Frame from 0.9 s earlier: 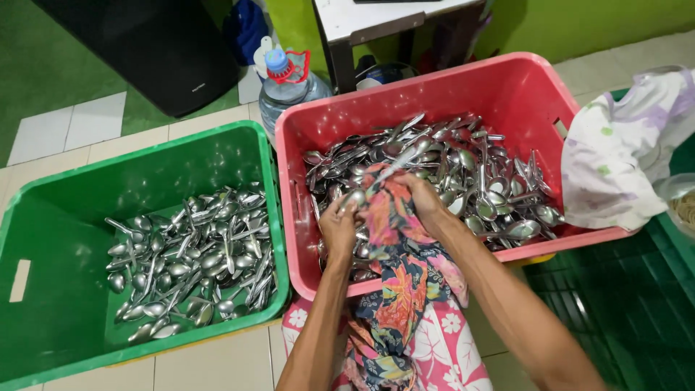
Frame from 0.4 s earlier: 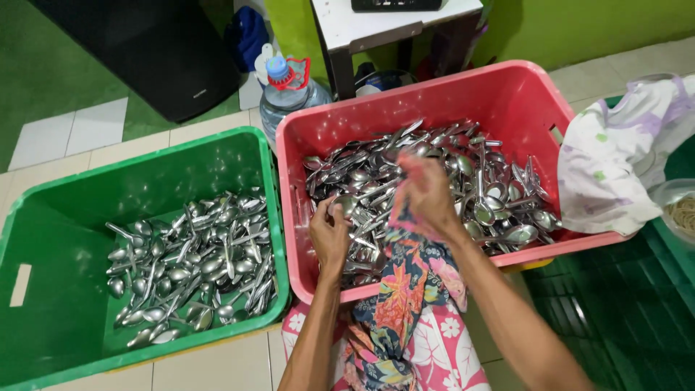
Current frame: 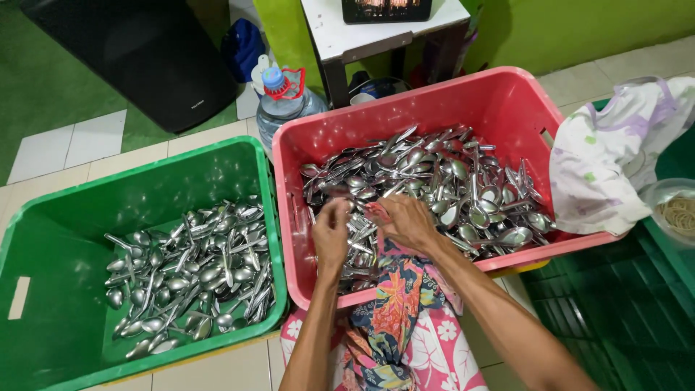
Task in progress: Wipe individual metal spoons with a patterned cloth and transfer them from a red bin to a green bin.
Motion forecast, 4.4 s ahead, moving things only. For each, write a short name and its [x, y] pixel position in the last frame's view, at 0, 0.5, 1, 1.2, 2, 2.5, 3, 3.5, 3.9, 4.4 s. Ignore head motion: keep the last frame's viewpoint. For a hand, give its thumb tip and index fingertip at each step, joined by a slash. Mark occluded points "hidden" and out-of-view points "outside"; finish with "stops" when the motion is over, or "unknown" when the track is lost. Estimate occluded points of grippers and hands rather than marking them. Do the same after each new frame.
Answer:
dark floral patterned cloth: [393, 291] [394, 290] [405, 282] [404, 278] [397, 290] [397, 285] [400, 282] [397, 284] [395, 288] [392, 291]
metal spoon: [350, 200] [318, 200] hidden hidden hidden [356, 213] [379, 201] [379, 209] [385, 182] [340, 197]
left hand: [344, 207]/[349, 205] [339, 209]/[354, 214] [390, 225]/[387, 235] [384, 228]/[381, 238] [362, 223]/[372, 239] [356, 225]/[368, 228] [365, 223]/[376, 229] [358, 224]/[366, 219] [377, 221]/[375, 203] [343, 192]/[350, 188]
right hand: [377, 222]/[382, 218] [375, 207]/[383, 222] [400, 190]/[394, 199] [428, 173]/[419, 179] [380, 199]/[382, 197] [381, 192]/[374, 183] [413, 175]/[407, 171] [398, 177]/[388, 179] [374, 201]/[389, 213] [362, 226]/[376, 240]

